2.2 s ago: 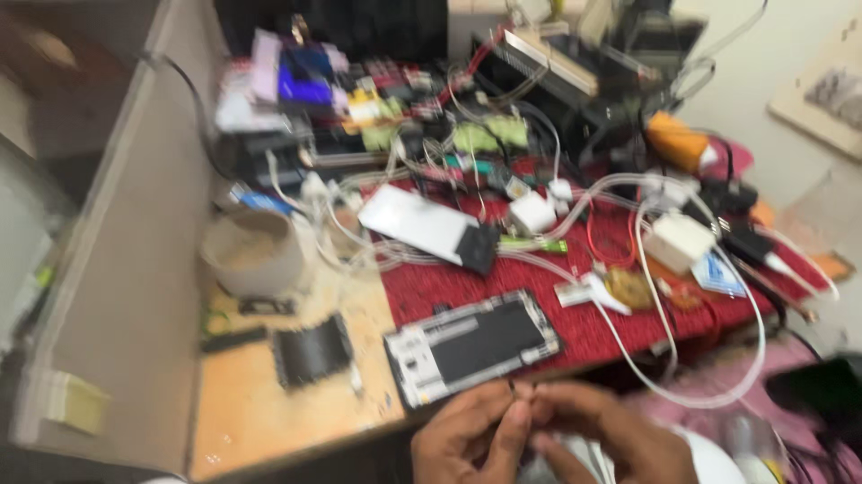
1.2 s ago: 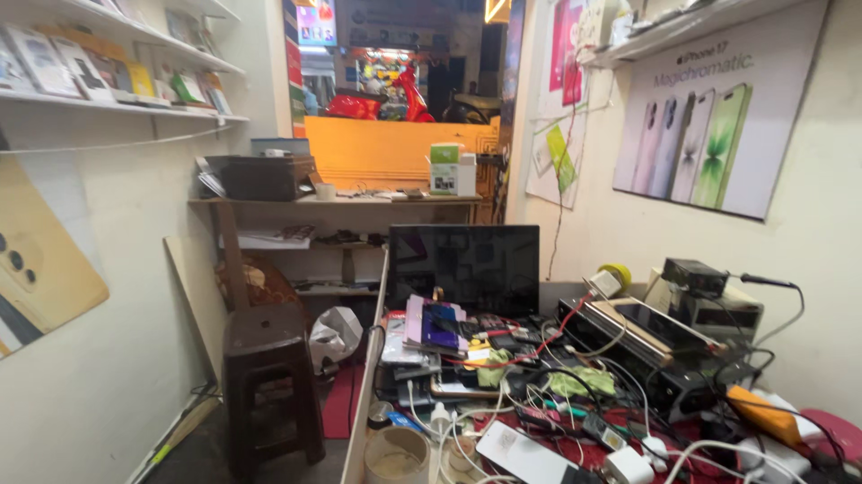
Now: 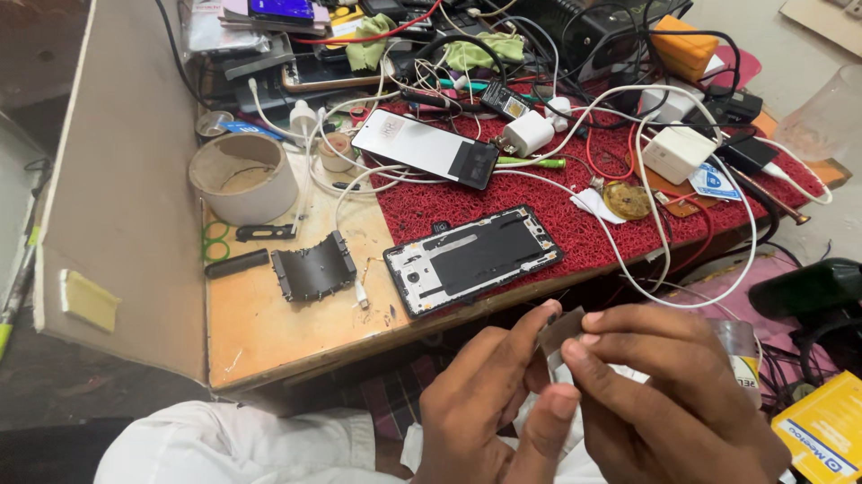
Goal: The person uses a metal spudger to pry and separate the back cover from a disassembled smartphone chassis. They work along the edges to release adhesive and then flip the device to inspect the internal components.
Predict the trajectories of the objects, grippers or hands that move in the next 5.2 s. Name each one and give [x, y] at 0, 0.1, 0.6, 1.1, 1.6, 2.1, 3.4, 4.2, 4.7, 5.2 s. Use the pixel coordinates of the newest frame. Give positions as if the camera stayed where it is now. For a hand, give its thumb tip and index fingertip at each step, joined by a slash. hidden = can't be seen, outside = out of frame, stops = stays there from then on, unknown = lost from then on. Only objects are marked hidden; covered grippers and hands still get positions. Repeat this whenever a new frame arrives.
metal tweezers: hidden hidden hidden hidden hidden hidden [499, 354] [513, 300] [518, 276] [523, 279]
small flat metal blade: [562, 331] [558, 336] [539, 331] [532, 324] [538, 323] [561, 340] [600, 256] [547, 214] stops
left hand: [562, 378]/[546, 313] [559, 371]/[547, 310] [538, 346]/[534, 309] [526, 336]/[522, 313] [528, 332]/[526, 311] [559, 361]/[557, 321] [528, 339]/[524, 306] [560, 331]/[545, 311] [437, 322]/[389, 216] [425, 309]/[376, 207]
right hand: [565, 367]/[567, 348] [563, 374]/[562, 353] [545, 366]/[542, 349] [530, 347]/[538, 336] [533, 347]/[540, 339] [566, 386]/[562, 360] [608, 271]/[613, 250] [572, 380]/[557, 351] [531, 288]/[520, 265] [546, 291]/[517, 270]

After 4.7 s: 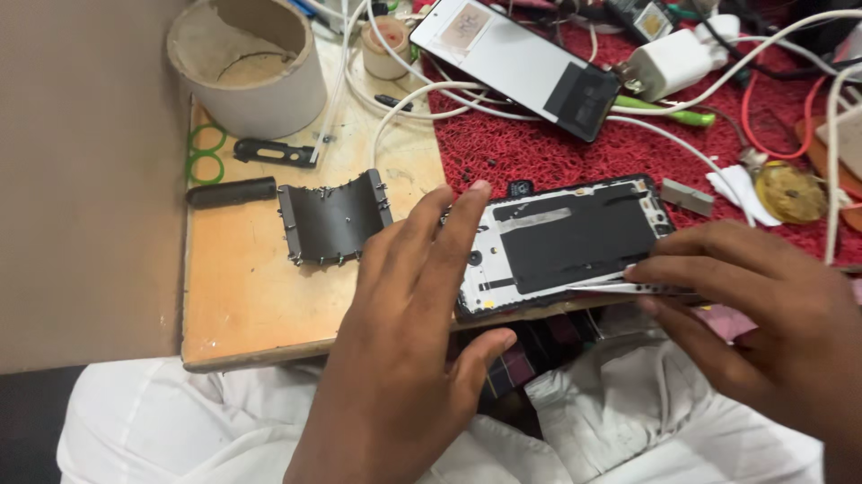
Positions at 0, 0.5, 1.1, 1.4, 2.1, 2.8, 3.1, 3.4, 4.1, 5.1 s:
metal tweezers: [630, 288] [626, 283] [628, 284] [623, 290] [621, 295] [621, 295] [624, 293] [609, 296] [622, 301] [626, 296]
left hand: [510, 344]/[476, 181] [494, 319]/[454, 160] [502, 313]/[459, 180] [501, 307]/[456, 183] [502, 310]/[456, 187] [505, 313]/[458, 189] [504, 314]/[460, 188] [506, 314]/[463, 192] stops
right hand: [646, 308]/[639, 273] [656, 306]/[622, 271] [651, 309]/[605, 276] [656, 332]/[588, 283] [632, 334]/[574, 294] [614, 335]/[572, 285] [620, 326]/[575, 282] [629, 314]/[613, 282] [634, 321]/[606, 294] [632, 311]/[610, 286]

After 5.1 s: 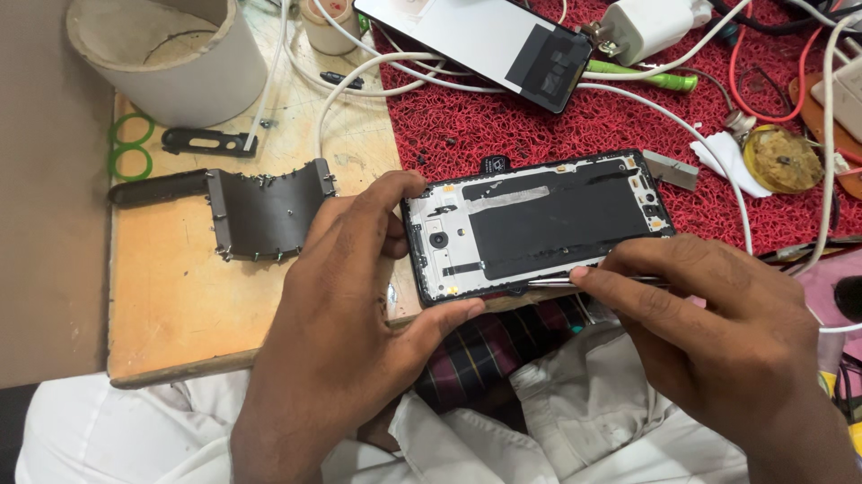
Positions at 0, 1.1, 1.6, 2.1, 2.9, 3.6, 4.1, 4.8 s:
metal tweezers: [606, 281] [570, 292] [570, 301] [612, 272] [631, 271] [627, 294] [624, 297] [582, 299]
left hand: [477, 314]/[414, 176] [474, 315]/[411, 183] [473, 318]/[409, 184] [474, 318]/[411, 184] [471, 319]/[409, 192] [474, 322]/[429, 206] stops
right hand: [614, 296]/[588, 271] [619, 315]/[590, 281] [588, 323]/[588, 289] [610, 296]/[609, 253] [609, 281]/[627, 249] [599, 289]/[612, 265] [595, 287]/[610, 262] [568, 309]/[558, 253]

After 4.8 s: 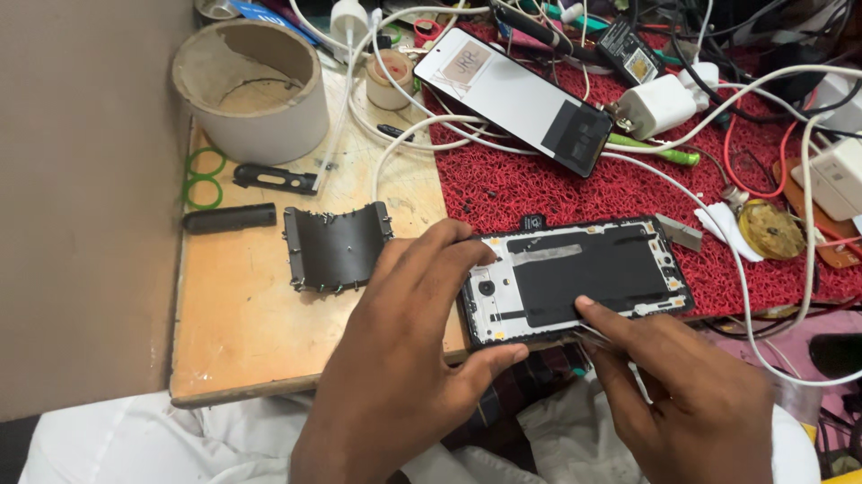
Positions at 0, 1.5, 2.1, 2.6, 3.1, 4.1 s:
black and silver phone chassis: [575, 281] [561, 283] [560, 277] [560, 279] [560, 287] [558, 265]
metal tweezers: [606, 342] [520, 355] [554, 374] [551, 374] [572, 365] [563, 382]
left hand: [517, 359]/[483, 249] [505, 369]/[451, 215] [504, 372]/[449, 223] [500, 372]/[452, 231] [508, 377]/[464, 237] [512, 364]/[457, 241]
right hand: [591, 350]/[587, 299] [549, 374]/[525, 339] [523, 382]/[536, 363] [520, 379]/[533, 367] [542, 369]/[551, 341] [538, 386]/[541, 360]

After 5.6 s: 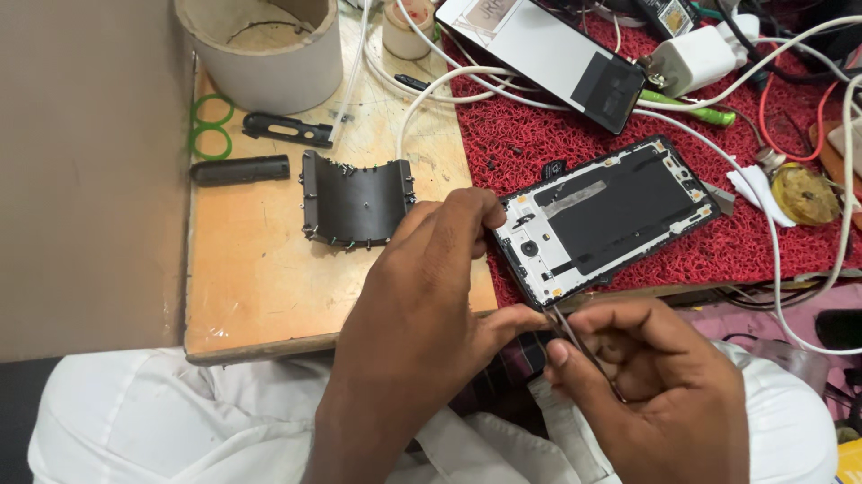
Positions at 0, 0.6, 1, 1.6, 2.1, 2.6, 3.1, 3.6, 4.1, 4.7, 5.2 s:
black and silver phone chassis: [605, 221] [601, 222] [597, 216] [599, 214] [601, 215] [597, 215] [681, 168] [639, 110] [614, 111] [652, 133] [700, 197]
metal tweezers: [587, 352] [598, 346] [577, 334] [565, 320] [559, 331] [621, 340] [760, 305] [730, 187] [691, 172] [697, 256] hidden
left hand: [548, 324]/[496, 209] [548, 329]/[502, 200] [535, 330]/[499, 241] [545, 325]/[503, 230] [546, 324]/[502, 227] [553, 325]/[503, 226] [603, 257]/[555, 185] [541, 111]/[521, 144] [524, 104]/[518, 153] [599, 199]/[568, 195] [626, 290]/[589, 230]
right hand: [561, 347]/[576, 321] [571, 342]/[577, 320] [555, 345]/[568, 327] [559, 335]/[571, 311] [563, 341]/[569, 311] [588, 348]/[587, 305] [688, 288]/[704, 259] [681, 177]/[682, 160] [665, 167]/[665, 120] [644, 224]/[629, 193] [739, 276]/[718, 273]

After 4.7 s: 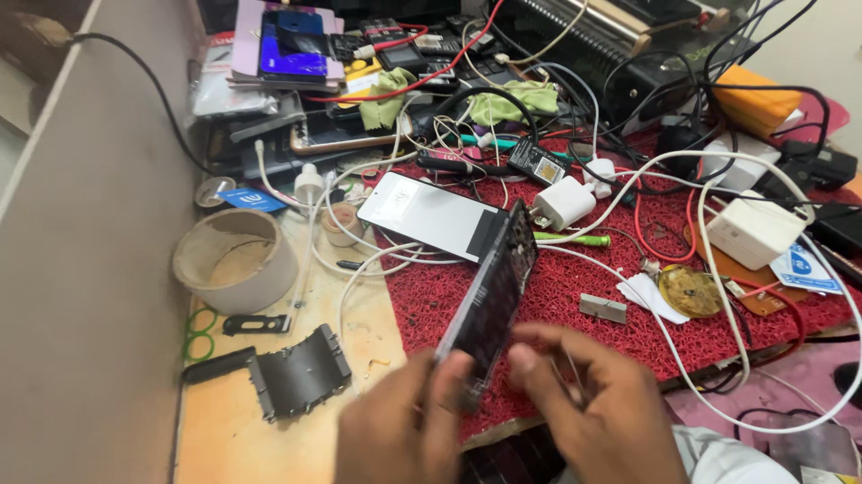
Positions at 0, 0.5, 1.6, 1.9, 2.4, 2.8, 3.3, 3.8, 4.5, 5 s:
black and silver phone chassis: [488, 302] [541, 337] outside outside outside outside outside outside outside outside
metal tweezers: [571, 376] hidden outside outside outside outside outside outside outside outside
left hand: [457, 360]/[447, 355] [439, 445]/[450, 387] outside outside outside outside outside outside outside outside
right hand: [519, 360]/[514, 332] [585, 395]/[576, 393] outside outside outside outside outside outside outside outside

